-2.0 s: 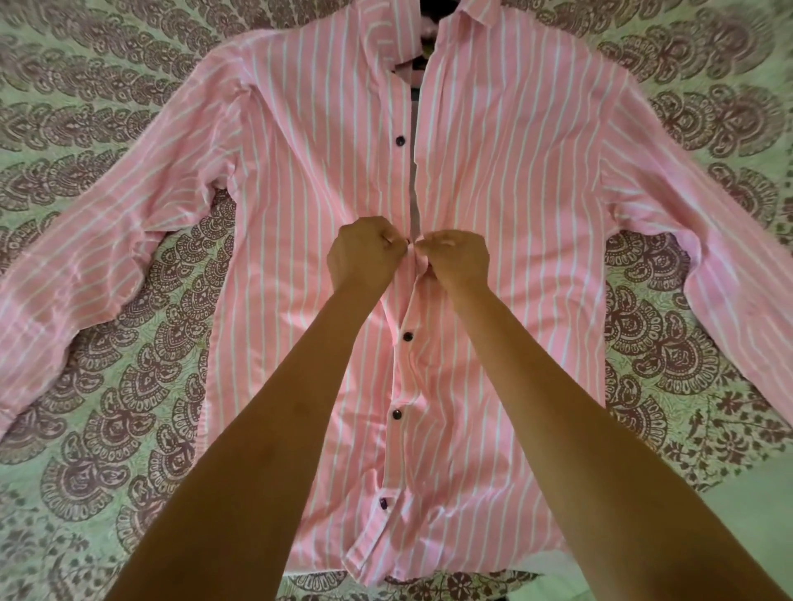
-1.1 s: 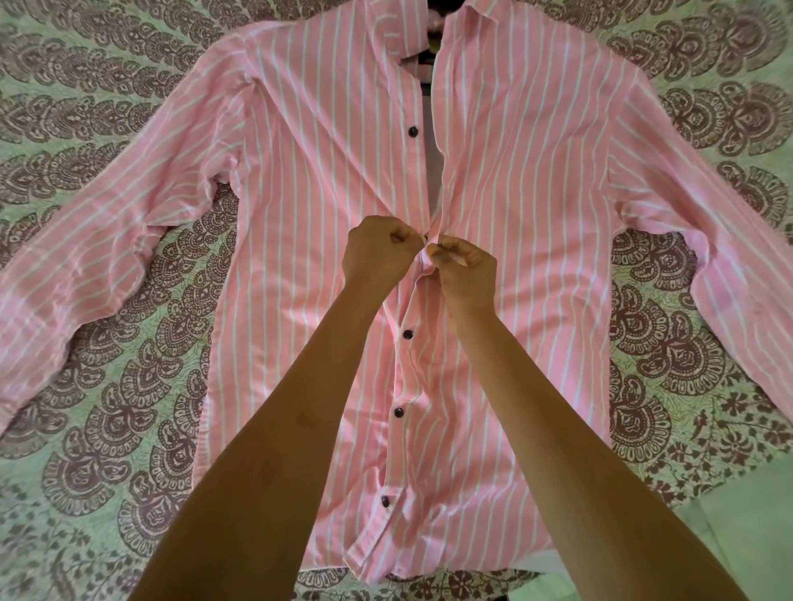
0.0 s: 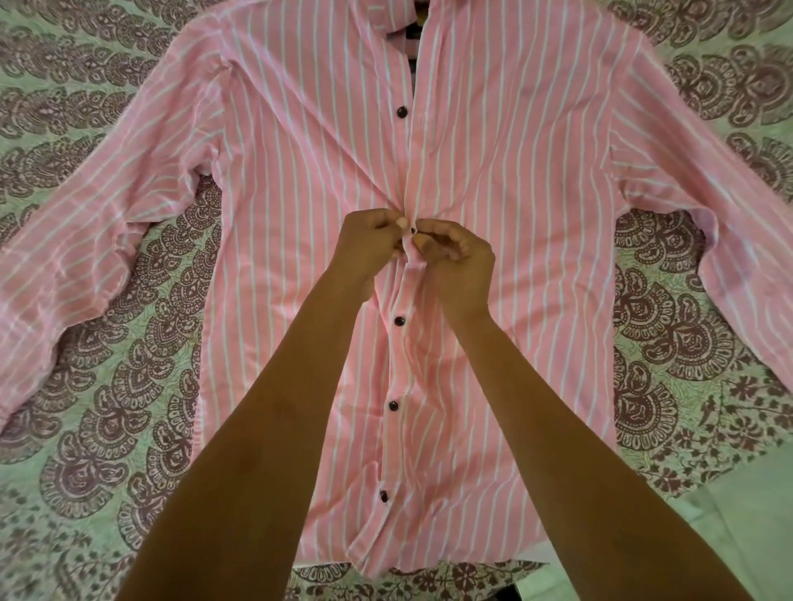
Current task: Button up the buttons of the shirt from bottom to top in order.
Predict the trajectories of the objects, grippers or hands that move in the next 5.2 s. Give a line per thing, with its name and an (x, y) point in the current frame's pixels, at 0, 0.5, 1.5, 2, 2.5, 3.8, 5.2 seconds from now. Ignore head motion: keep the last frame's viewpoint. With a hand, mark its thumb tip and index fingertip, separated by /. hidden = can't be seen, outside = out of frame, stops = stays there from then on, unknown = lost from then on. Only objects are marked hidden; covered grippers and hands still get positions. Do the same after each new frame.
left hand: (402, 224)/(411, 232) (399, 225)/(412, 232) (403, 221)/(410, 230) (399, 227)/(413, 232) (418, 211)/(412, 230) (407, 212)/(419, 232) (385, 116)/(400, 111)
right hand: (421, 241)/(419, 222) (415, 244)/(415, 233) (419, 244)/(421, 243) (417, 244)/(418, 239) (422, 240)/(418, 240) (418, 226)/(417, 227) (413, 132)/(426, 117)

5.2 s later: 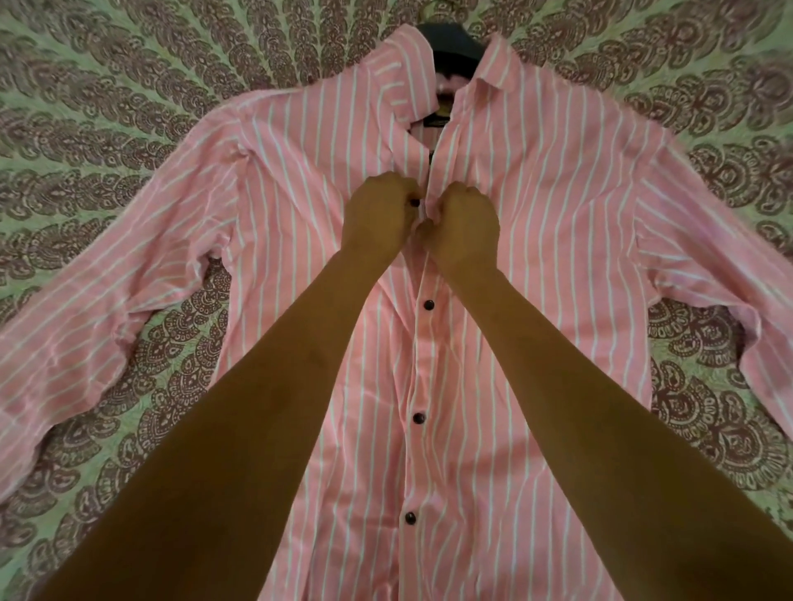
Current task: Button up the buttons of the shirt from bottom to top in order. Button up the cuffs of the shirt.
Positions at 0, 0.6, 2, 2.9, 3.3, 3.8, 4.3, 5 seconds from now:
left hand: (403, 203)/(417, 196) (419, 204)/(426, 197) (425, 205)/(439, 198) (430, 202)/(437, 197) (434, 207)/(446, 212) (424, 205)/(428, 209) (401, 234)/(411, 222) outside
right hand: (431, 217)/(444, 202) (436, 216)/(437, 214) (441, 216)/(436, 206) (455, 211)/(449, 216) (446, 211)/(444, 213) (441, 209)/(435, 215) (473, 237)/(468, 234) outside

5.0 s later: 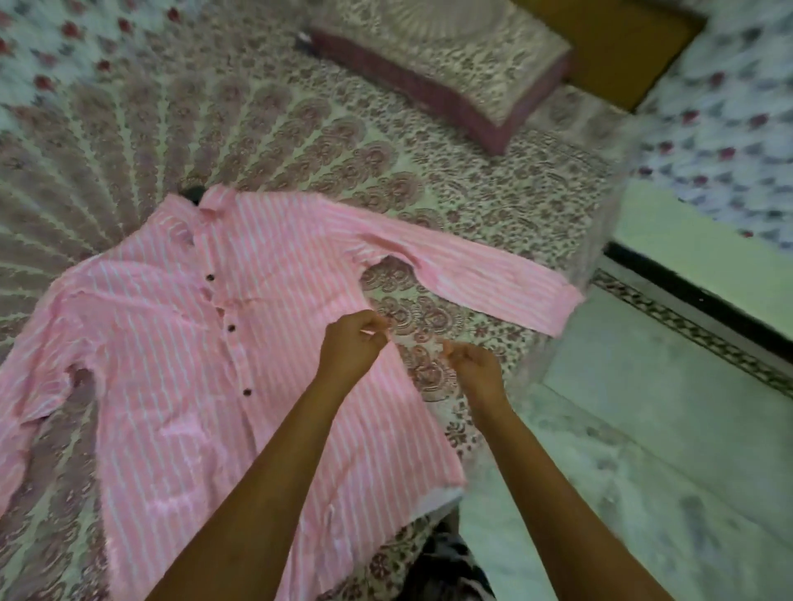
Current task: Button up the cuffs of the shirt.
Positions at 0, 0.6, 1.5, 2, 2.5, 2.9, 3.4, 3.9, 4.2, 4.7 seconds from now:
left hand: (387, 333)/(389, 326) (508, 326)/(497, 312) (485, 315)/(483, 299) (519, 375)/(515, 369) (512, 362)/(511, 364) (524, 331)/(525, 346) (513, 383)/(504, 384) (489, 384)/(477, 375) (481, 385)/(480, 374) (487, 376)/(486, 371)
right hand: (449, 348)/(438, 358) (559, 336)/(552, 334) (557, 349)/(572, 354) (520, 381)/(522, 389) (530, 388)/(546, 372) (548, 358)/(536, 358) (545, 372)/(547, 355) (531, 368)/(544, 366) (517, 383)/(537, 392) (511, 379)/(533, 382)

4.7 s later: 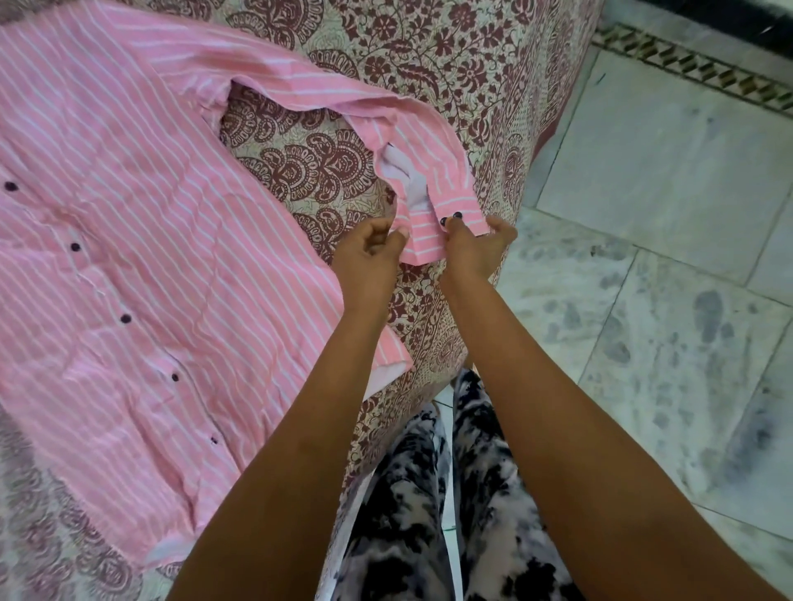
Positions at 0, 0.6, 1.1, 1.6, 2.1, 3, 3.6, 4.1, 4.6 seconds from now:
left hand: (404, 231)/(402, 223) (417, 232)/(416, 210) (420, 229)/(422, 217) (414, 223)/(429, 223) (424, 220)/(420, 214) (419, 234)/(423, 232) (424, 239)/(435, 236) (435, 227)/(441, 236) (432, 246)/(438, 240)
right hand: (450, 223)/(483, 220) (446, 226)/(477, 187) (445, 222)/(469, 178) (443, 216)/(477, 183) (435, 221)/(461, 199) (432, 225)/(454, 195) (432, 232)/(452, 196) (450, 239)/(474, 209) (507, 247)/(510, 234)

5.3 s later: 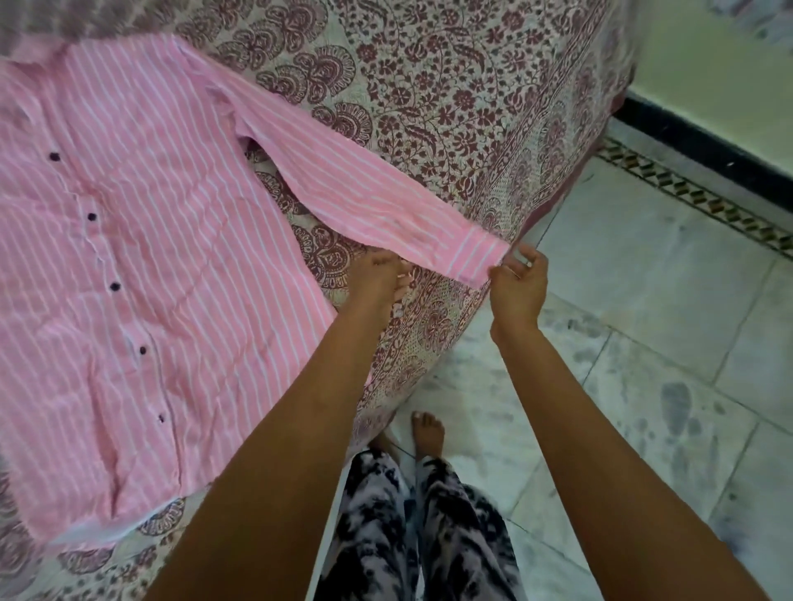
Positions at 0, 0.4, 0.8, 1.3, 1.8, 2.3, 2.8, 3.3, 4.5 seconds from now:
pink striped shirt: (104, 248) (96, 251) (96, 251) (96, 251) (135, 235) (109, 243) (146, 226) (130, 233) (135, 228)
left hand: (404, 269)/(402, 259) (285, 327)/(280, 312) outside outside outside outside outside outside outside

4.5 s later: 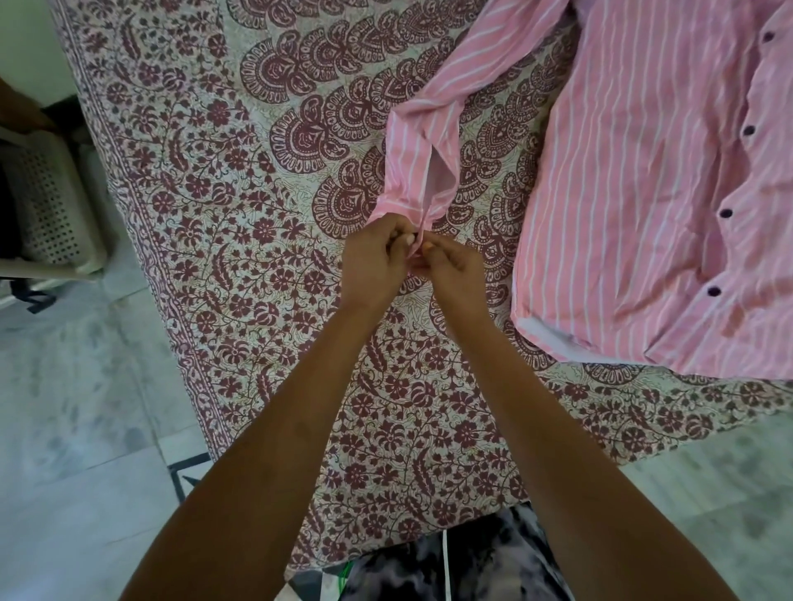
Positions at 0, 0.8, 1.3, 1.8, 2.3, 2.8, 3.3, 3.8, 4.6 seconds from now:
pink striped shirt: (752, 81) (749, 86) (751, 90) (756, 90) (753, 92) (752, 90) (756, 87) (761, 84) outside
left hand: (404, 233)/(412, 235) (411, 229)/(422, 222) (425, 226)/(429, 223) (434, 219)/(433, 211) (426, 222)/(427, 217) (423, 223)/(421, 213) (431, 240)/(435, 225) (402, 213)/(408, 218) (348, 234)/(347, 214)
right hand: (425, 248)/(411, 229) (420, 227)/(426, 231) (431, 236)/(432, 236) (442, 228)/(444, 220) (439, 225)/(441, 219) (439, 223)/(433, 226) (445, 237)/(442, 243) (452, 239)/(439, 236) (363, 261)/(356, 251)

